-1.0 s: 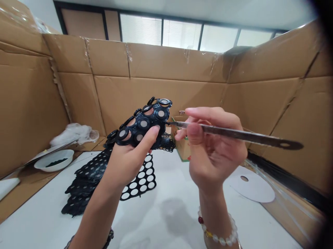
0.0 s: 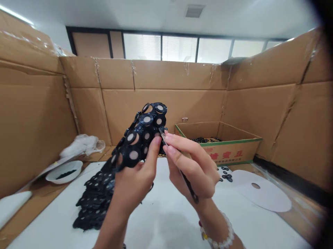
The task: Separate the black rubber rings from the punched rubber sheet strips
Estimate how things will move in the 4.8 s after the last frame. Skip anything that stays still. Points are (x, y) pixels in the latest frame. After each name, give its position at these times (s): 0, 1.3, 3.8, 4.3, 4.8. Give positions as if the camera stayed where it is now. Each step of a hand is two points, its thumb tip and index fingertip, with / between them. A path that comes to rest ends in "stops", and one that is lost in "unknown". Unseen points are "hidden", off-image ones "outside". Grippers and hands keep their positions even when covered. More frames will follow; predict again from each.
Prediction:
black punched rubber sheet strip: (144, 136) (160, 139) (155, 134) (166, 141) (160, 142)
metal tweezers: (178, 166) (212, 155) (190, 154) (219, 127) (229, 128)
black rubber ring: hidden hidden hidden (188, 131) (182, 137)
left hand: (162, 143)/(156, 125) (177, 145)/(175, 145) (169, 144)/(174, 149) (180, 149)/(177, 175) (174, 152)/(186, 147)
right hand: (168, 147)/(164, 156) (183, 138)/(179, 140) (172, 139)/(172, 147) (200, 123)/(206, 132) (204, 127)/(208, 139)

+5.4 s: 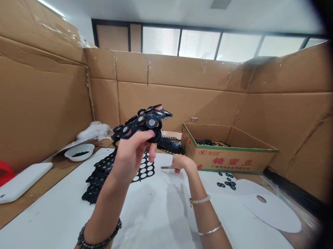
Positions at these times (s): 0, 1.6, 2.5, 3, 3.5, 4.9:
black punched rubber sheet strip: (143, 124) (144, 134) (114, 122) (146, 132) (155, 138) (168, 141)
left hand: (156, 131)/(167, 122) (161, 142)/(168, 133) (132, 118)/(135, 123) (162, 132)/(162, 136) (171, 141)/(172, 145) (178, 142)/(185, 143)
right hand: (162, 160)/(163, 156) (167, 140)/(174, 150) (236, 129)/(233, 125) (177, 138)/(179, 121) (188, 130)/(187, 141) (182, 135)/(186, 134)

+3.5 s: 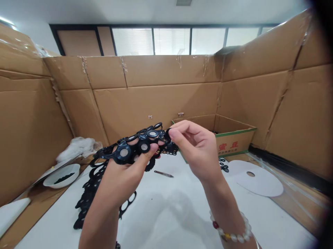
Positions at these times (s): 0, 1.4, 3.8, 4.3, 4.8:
black punched rubber sheet strip: (138, 145) (157, 143) (110, 151) (145, 169) (155, 168)
left hand: (157, 143)/(158, 147) (166, 142)/(173, 141) (148, 154)/(147, 154) (158, 180)/(162, 178) (160, 160)/(158, 178)
right hand: (170, 130)/(171, 141) (170, 134)/(173, 132) (180, 128)/(185, 120) (145, 178)/(138, 158) (158, 147)/(157, 158)

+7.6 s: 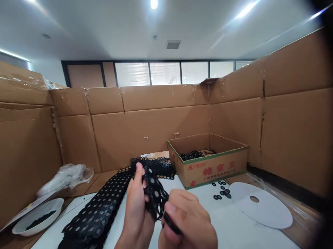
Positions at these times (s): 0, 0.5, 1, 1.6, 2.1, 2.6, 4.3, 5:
black punched rubber sheet strip: (151, 187) (130, 187) (110, 187) (148, 197) (129, 179) (139, 157) (140, 167) (141, 166)
black rubber ring: hidden hidden hidden hidden hidden hidden (149, 165) (166, 163)

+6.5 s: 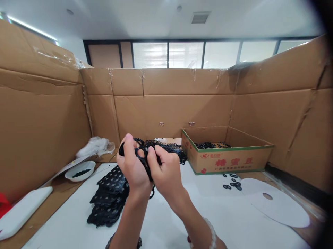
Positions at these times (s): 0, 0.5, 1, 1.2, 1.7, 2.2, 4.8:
black punched rubber sheet strip: (142, 154) (138, 155) (147, 157) (142, 156) (150, 154) (138, 152) (167, 177)
black rubber ring: hidden hidden hidden hidden (164, 141) (251, 123) hidden
left hand: (129, 135)/(133, 153) (124, 134)/(127, 154) (143, 132)/(139, 151) (137, 132)/(136, 149) (144, 129)/(142, 146) (133, 123)/(129, 141) (167, 159)/(163, 150)
right hand: (150, 150)/(155, 165) (148, 152)/(153, 168) (153, 154)/(150, 164) (145, 157)/(145, 167) (168, 138)/(160, 155) (220, 125)/(216, 125) (166, 150)/(163, 141)

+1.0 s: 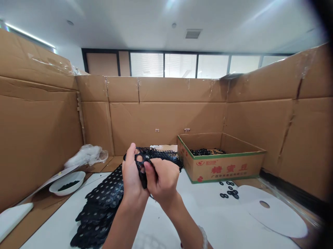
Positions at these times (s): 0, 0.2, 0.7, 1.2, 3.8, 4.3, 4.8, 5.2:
black punched rubber sheet strip: (142, 166) (136, 165) (144, 163) (132, 161) (163, 188) (161, 158) (167, 147) (165, 150)
black rubber ring: hidden hidden (159, 149) (244, 130) hidden hidden hidden hidden
left hand: (138, 140)/(134, 160) (132, 139)/(130, 157) (139, 137)/(136, 154) (128, 131)/(123, 149) (163, 168)/(158, 158) (155, 142)/(150, 152) (167, 145)/(168, 153) (166, 142)/(168, 152)
right hand: (147, 163)/(144, 174) (139, 166)/(139, 176) (164, 146)/(156, 164) (216, 132)/(211, 131) (162, 158)/(159, 148) (170, 155)/(171, 156) (162, 139)/(162, 153) (170, 137)/(167, 153)

